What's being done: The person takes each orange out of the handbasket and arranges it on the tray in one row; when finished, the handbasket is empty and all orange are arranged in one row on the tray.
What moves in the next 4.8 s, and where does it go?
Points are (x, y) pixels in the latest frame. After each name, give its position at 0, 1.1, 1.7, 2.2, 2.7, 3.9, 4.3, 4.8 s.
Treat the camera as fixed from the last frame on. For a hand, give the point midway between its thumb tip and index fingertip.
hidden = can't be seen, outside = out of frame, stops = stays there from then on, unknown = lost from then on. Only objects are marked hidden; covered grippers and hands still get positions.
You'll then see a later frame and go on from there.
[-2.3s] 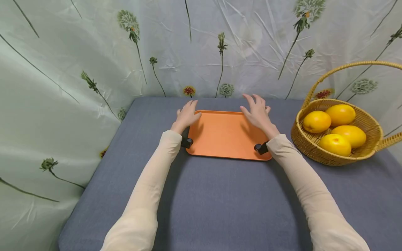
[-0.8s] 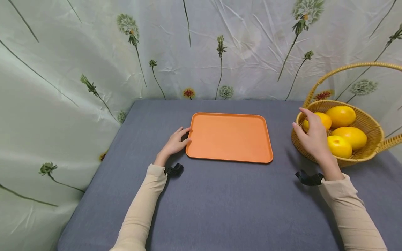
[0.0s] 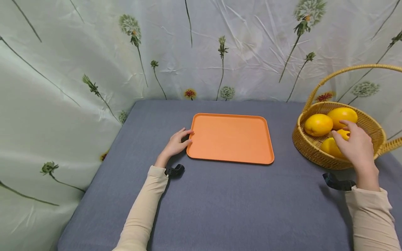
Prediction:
yellow-orange orange: (332, 147) (328, 147) (326, 142) (323, 136) (325, 124) (278, 116) (263, 115) (247, 115)
right hand: (338, 126) (322, 143) (321, 139) (322, 130) (318, 126) (275, 119) (259, 119) (244, 119)

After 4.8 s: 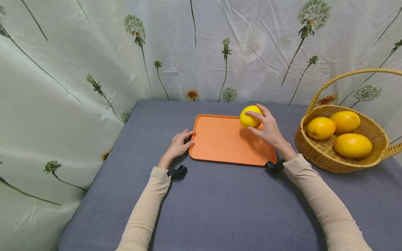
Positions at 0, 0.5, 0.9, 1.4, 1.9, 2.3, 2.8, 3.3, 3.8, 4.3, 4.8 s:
yellow-orange orange: (251, 117) (239, 118) (228, 118) (219, 119) (217, 118) (210, 116) (206, 116) (202, 116) stops
right hand: (247, 121) (233, 121) (222, 122) (213, 121) (214, 117) (208, 115) (203, 115) (200, 114) (204, 115) (216, 115) (229, 115)

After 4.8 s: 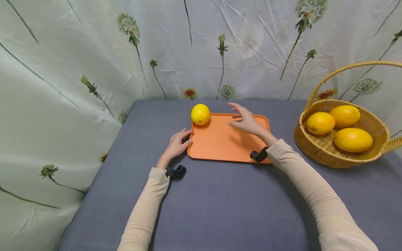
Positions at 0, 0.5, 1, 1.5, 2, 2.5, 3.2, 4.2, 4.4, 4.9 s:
right hand: (227, 113) (245, 112) (265, 108) (285, 106) (306, 105) (321, 108) (318, 115) (316, 120) (316, 121) (318, 117)

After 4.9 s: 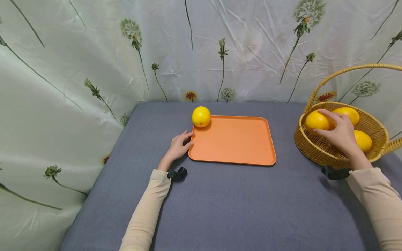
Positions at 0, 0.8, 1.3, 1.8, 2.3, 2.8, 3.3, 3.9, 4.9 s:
yellow-orange orange: (318, 121) (312, 117) (301, 115) (284, 115) (266, 113) (251, 113) (242, 117) (232, 118) (221, 118)
right hand: (317, 119) (311, 116) (300, 116) (282, 116) (263, 114) (248, 114) (238, 117) (229, 117) (220, 116)

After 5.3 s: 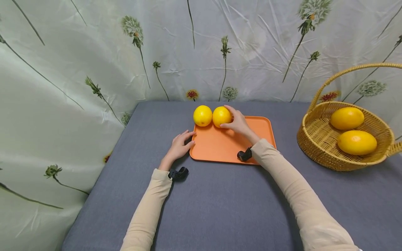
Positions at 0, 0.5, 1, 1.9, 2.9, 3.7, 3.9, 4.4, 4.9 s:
right hand: (220, 115) (223, 116) (230, 117) (256, 120) (288, 120) (313, 123) (321, 122) (341, 123) (351, 126)

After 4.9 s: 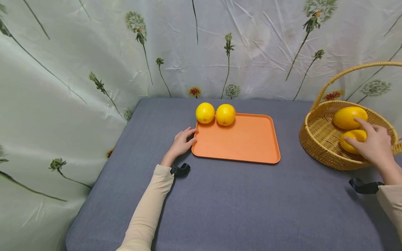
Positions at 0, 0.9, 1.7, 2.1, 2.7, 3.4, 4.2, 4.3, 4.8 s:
yellow-orange orange: (357, 142) (351, 140) (343, 131) (338, 127) (326, 120) (300, 117) (267, 118) (264, 119) (254, 119)
right hand: (354, 125) (344, 136) (335, 129) (330, 126) (319, 122) (293, 122) (261, 123) (258, 124) (248, 125)

